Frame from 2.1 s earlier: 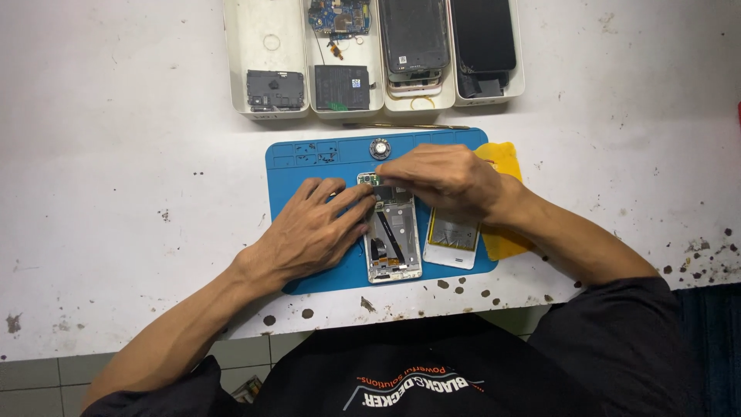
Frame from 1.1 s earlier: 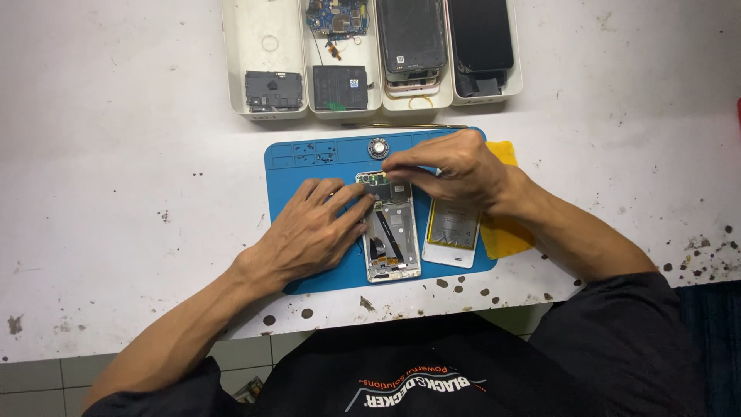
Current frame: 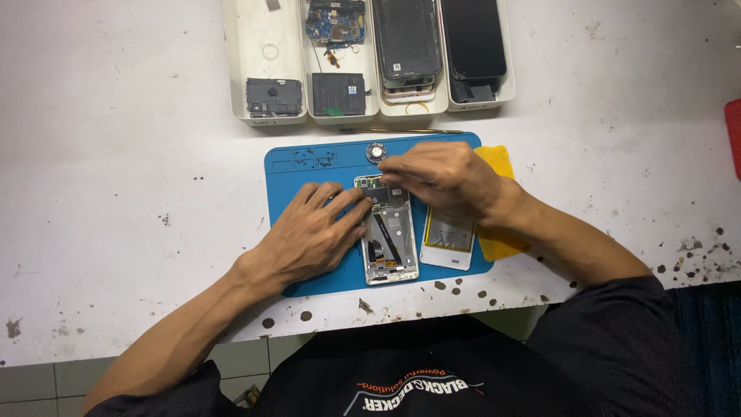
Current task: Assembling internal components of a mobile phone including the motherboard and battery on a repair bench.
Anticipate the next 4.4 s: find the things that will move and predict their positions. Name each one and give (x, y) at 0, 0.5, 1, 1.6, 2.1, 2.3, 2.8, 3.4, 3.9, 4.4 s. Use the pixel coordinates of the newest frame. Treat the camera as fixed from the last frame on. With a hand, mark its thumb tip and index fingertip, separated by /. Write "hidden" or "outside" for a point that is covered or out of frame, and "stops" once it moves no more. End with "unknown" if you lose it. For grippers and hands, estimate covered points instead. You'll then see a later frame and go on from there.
right hand: (388, 174)/(378, 171) (387, 178)/(379, 171) (395, 182)/(381, 184) (395, 180)/(375, 174) (395, 159)/(389, 158) (392, 164)/(386, 163) (390, 166)/(384, 164) (392, 169)/(385, 166) (391, 170)/(382, 167) (392, 176)/(384, 175)

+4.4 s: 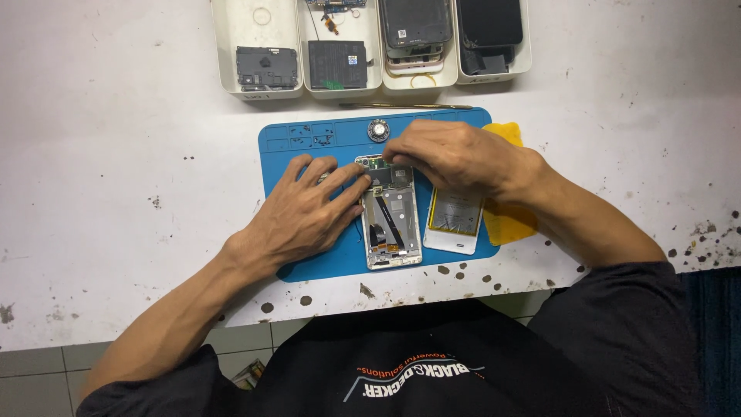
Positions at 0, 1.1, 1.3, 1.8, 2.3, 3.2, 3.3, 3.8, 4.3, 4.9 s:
small black precision screwdriver: (455, 108) (455, 108) (455, 108) (455, 108) (455, 108) (426, 116) (416, 125) (390, 130) stops
left hand: (364, 203)/(367, 182) (361, 205)/(367, 180) (361, 204)/(367, 179) (362, 205)/(368, 180) (311, 157)/(322, 141) (366, 212)/(373, 192) (365, 212)/(372, 191) (344, 200)/(359, 191) (317, 162)/(331, 159) (328, 168)/(341, 165)
right hand: (393, 155)/(385, 155) (395, 165)/(369, 154) (393, 170)/(368, 168) (376, 180)/(363, 172) (396, 157)/(381, 154) (430, 115)/(432, 112) (423, 127)/(426, 120) (406, 140)/(389, 133) (412, 143)/(390, 127) (405, 141)/(386, 131)

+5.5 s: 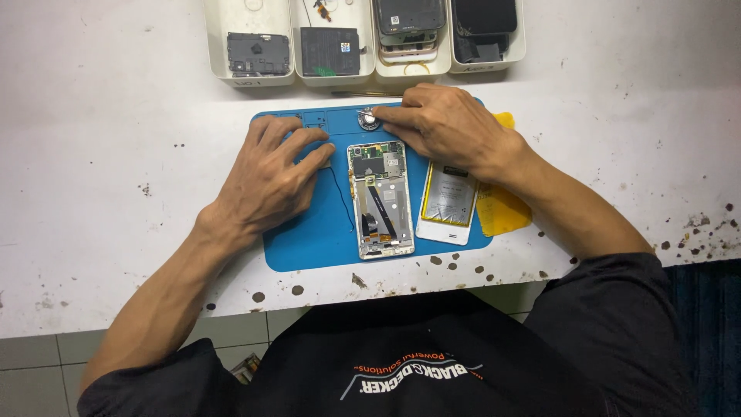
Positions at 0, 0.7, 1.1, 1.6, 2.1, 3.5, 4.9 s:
small black precision screwdriver: (380, 114) (384, 112) (385, 111) (383, 113) (383, 113) (378, 116) (303, 102)
left hand: (318, 155)/(330, 152) (317, 154)/(330, 153) (316, 155)/(329, 152) (316, 157)/(330, 152) (316, 159)/(330, 154) (250, 111)/(275, 105) (247, 108)/(270, 104)
right hand: (388, 120)/(378, 114) (405, 125)/(381, 114) (394, 116)/(382, 107) (390, 127)/(375, 118) (402, 130)/(380, 118) (391, 128)/(373, 119) (300, 102)/(290, 97)

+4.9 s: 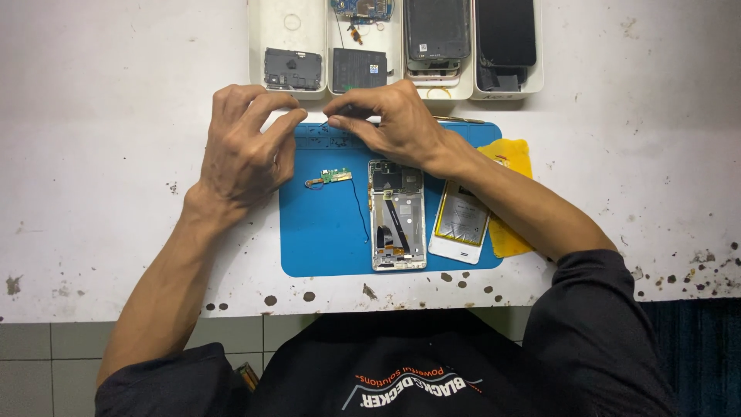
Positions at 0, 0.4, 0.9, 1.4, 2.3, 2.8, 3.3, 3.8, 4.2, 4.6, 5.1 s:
small black precision screwdriver: (336, 117) (334, 119) (336, 118) (439, 154) (433, 169) stops
left hand: (281, 118)/(302, 116) (281, 118)/(304, 117) (285, 119)/(301, 113) (344, 181)/(374, 177) (352, 187)/(380, 185) stops
right hand: (333, 116)/(323, 111) (330, 120)/(321, 115) (332, 126)/(327, 114) (437, 157)/(432, 146) (429, 176)/(424, 163) stops

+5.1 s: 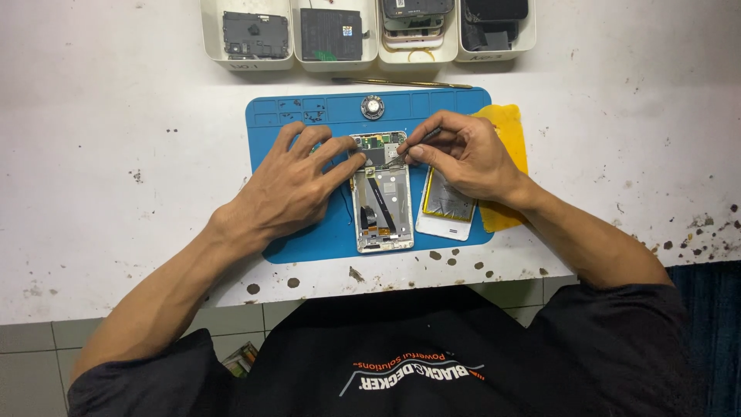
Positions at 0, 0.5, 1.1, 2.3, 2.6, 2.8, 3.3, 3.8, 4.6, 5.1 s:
small black precision screwdriver: (417, 142) (418, 143) (417, 142) (417, 146) (418, 147) (418, 147) (413, 151) (394, 161) (387, 167) (383, 161)
left hand: (328, 165)/(360, 161) (330, 165)/(359, 161) (326, 167)/(360, 161) (327, 169)/(359, 161) (347, 178)/(364, 164) (364, 192)/(374, 176) (372, 195)/(378, 175) (370, 194)/(378, 175) stops
right hand: (413, 152)/(406, 140) (413, 151)/(406, 139) (412, 148)/(407, 138) (412, 153)/(410, 145) (412, 153)/(412, 145) (413, 153)/(411, 145) (410, 154)/(407, 148) (399, 165)/(384, 155) (394, 169)/(379, 166) (392, 165)/(371, 151)

